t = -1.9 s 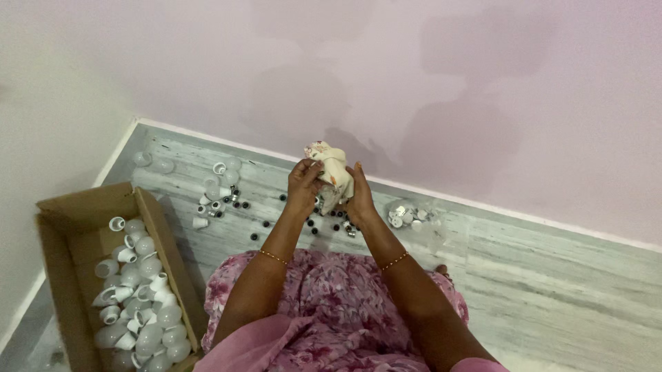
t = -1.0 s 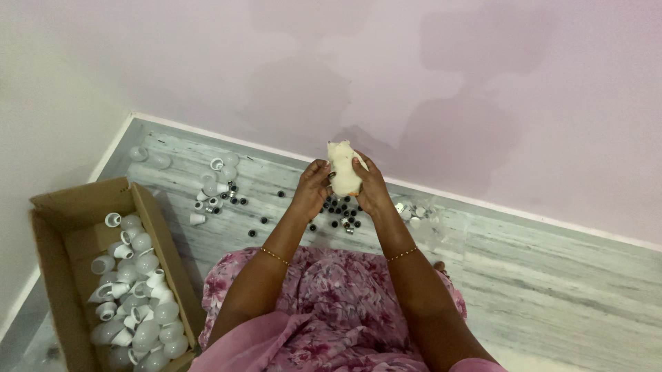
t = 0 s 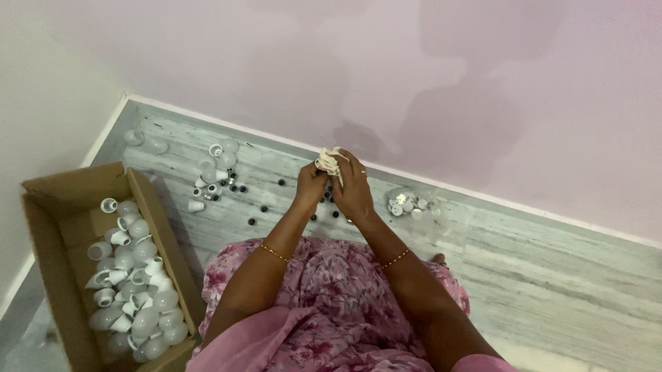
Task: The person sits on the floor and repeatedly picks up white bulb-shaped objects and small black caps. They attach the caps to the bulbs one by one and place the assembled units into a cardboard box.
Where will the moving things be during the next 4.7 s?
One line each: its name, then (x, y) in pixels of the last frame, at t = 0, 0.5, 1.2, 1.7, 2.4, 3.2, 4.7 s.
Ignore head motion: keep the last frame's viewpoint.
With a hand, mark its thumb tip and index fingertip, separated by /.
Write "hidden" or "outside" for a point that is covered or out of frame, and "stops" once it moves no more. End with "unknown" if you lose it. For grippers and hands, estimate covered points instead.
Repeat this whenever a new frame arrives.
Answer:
cream cloth rag: (330, 162) (334, 161) (347, 173) (356, 168) (338, 183) (332, 189) (338, 197)
silver and black bulb cap: (319, 172) (320, 172) (339, 168) (314, 158) (328, 165) (325, 166) (329, 172)
left hand: (332, 167)/(337, 163) (332, 169)/(329, 162) (334, 171)/(335, 163) (319, 155)/(312, 148) (330, 175)/(332, 158) (324, 167)/(326, 158) (328, 173)/(324, 173)
right hand: (334, 175)/(335, 156) (338, 169)/(341, 154) (351, 161)/(349, 156) (361, 156)/(360, 146) (337, 181)/(329, 166) (331, 178)/(327, 164) (333, 188)/(332, 175)

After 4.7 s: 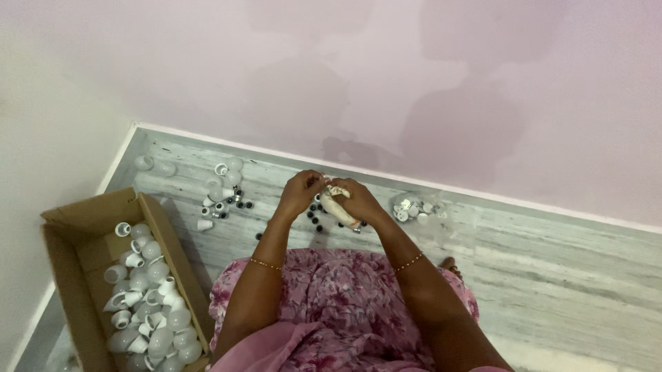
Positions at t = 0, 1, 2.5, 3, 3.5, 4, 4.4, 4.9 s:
cream cloth rag: (337, 205) (329, 191) (350, 175) (367, 183) (370, 189) (370, 184) (368, 172) (346, 180)
silver and black bulb cap: (327, 180) (323, 176) (167, 267) stops
left hand: (326, 181)/(323, 181) (320, 173)/(317, 181) (251, 175)/(246, 170) (324, 208)/(323, 193) (331, 210)/(332, 194) (324, 208)/(323, 204) (327, 173)/(328, 162) (335, 175)/(327, 163)
right hand: (332, 195)/(331, 183) (334, 198)/(321, 183) (353, 168)/(357, 152) (371, 175)/(380, 161) (374, 175)/(380, 162) (374, 170)/(380, 157) (373, 165)/(380, 154) (351, 167)/(348, 157)

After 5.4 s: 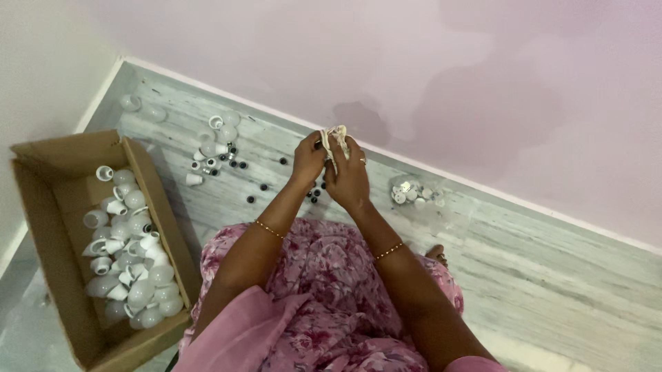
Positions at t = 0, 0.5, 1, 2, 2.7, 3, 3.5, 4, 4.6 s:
cream cloth rag: (335, 145) (347, 149) (347, 168) (354, 161) (349, 172) (351, 164) (349, 170) (336, 158) (338, 175)
white plastic bulb housing: (324, 142) (340, 145) (349, 146) (355, 136) (354, 140) (327, 120) (343, 141) (326, 147) (339, 143)
left hand: (327, 149)/(330, 136) (338, 146)/(340, 135) (341, 144)/(345, 135) (344, 143)/(346, 131) (343, 142)/(351, 138) (320, 120)/(325, 126) (346, 153)/(343, 124) (338, 140)/(321, 151) (337, 148)/(337, 131)
right hand: (333, 162)/(335, 136) (344, 161)/(355, 131) (349, 156)/(348, 137) (352, 141)/(358, 128) (343, 156)/(342, 145) (348, 160)/(345, 143) (349, 154)/(346, 140) (335, 169)/(324, 156) (335, 160)/(333, 150)

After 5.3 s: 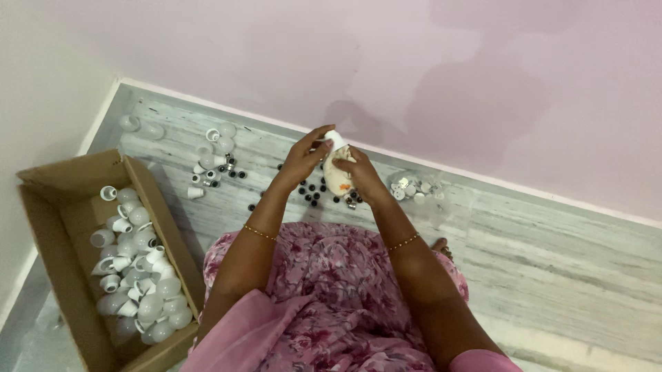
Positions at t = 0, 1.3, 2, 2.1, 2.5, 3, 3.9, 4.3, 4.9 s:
cream cloth rag: (339, 173) (338, 166) (350, 158) (352, 156) (361, 161) (367, 159) (331, 147) (338, 150) (344, 165)
white plastic bulb housing: (334, 141) (308, 132) (125, 270) (103, 286) stops
silver and black bulb cap: hidden hidden hidden hidden hidden hidden (319, 151) (327, 138) (335, 138)
left hand: (331, 144)/(332, 131) (295, 126)/(298, 128) (186, 134)/(188, 130) (248, 134)/(247, 133) (319, 213)/(320, 205) (330, 193)/(325, 186) (325, 151)/(323, 138) (329, 146)/(325, 132) (332, 146)/(333, 130)
right hand: (335, 161)/(333, 151) (338, 164)/(333, 151) (351, 152)/(350, 136) (353, 154)/(351, 135) (361, 160)/(367, 140) (365, 156)/(374, 136) (334, 168)/(330, 133) (336, 158)/(337, 128) (343, 157)/(340, 143)

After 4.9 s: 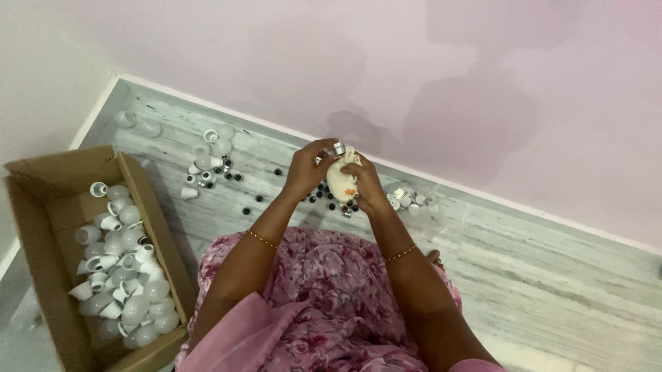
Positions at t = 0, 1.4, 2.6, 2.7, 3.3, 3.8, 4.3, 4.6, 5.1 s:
cream cloth rag: (343, 176) (349, 169) (343, 160) (341, 158) (336, 153) (338, 155) (340, 175) (346, 169) (348, 165)
right hand: (343, 168)/(341, 154) (344, 157)/(347, 147) (334, 161)/(341, 139) (336, 164)/(338, 138) (339, 167)/(335, 142) (335, 165)/(338, 139) (342, 157)/(337, 153) (345, 153)/(344, 146) (338, 157)/(344, 142)

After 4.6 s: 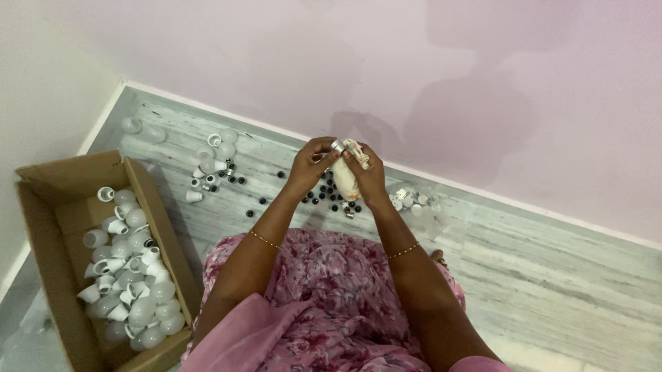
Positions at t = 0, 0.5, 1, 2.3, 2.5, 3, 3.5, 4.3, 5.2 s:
cream cloth rag: (349, 169) (350, 166) (346, 156) (353, 161) (350, 164) (345, 173) (340, 159) (338, 176) (346, 159)
left hand: (337, 155)/(337, 142) (337, 160)/(341, 150) (333, 154)/(338, 146) (333, 159)/(327, 137) (332, 161)/(330, 140) (331, 158)/(333, 145) (328, 147)/(328, 149) (328, 147)/(335, 148) (142, 158)/(148, 148)
right hand: (347, 154)/(346, 147) (340, 158)/(346, 143) (333, 164)/(340, 149) (356, 148)/(358, 139) (349, 150)/(350, 146) (344, 165)/(341, 155) (349, 171)/(327, 159) (342, 179)/(329, 158) (356, 172)/(345, 146)

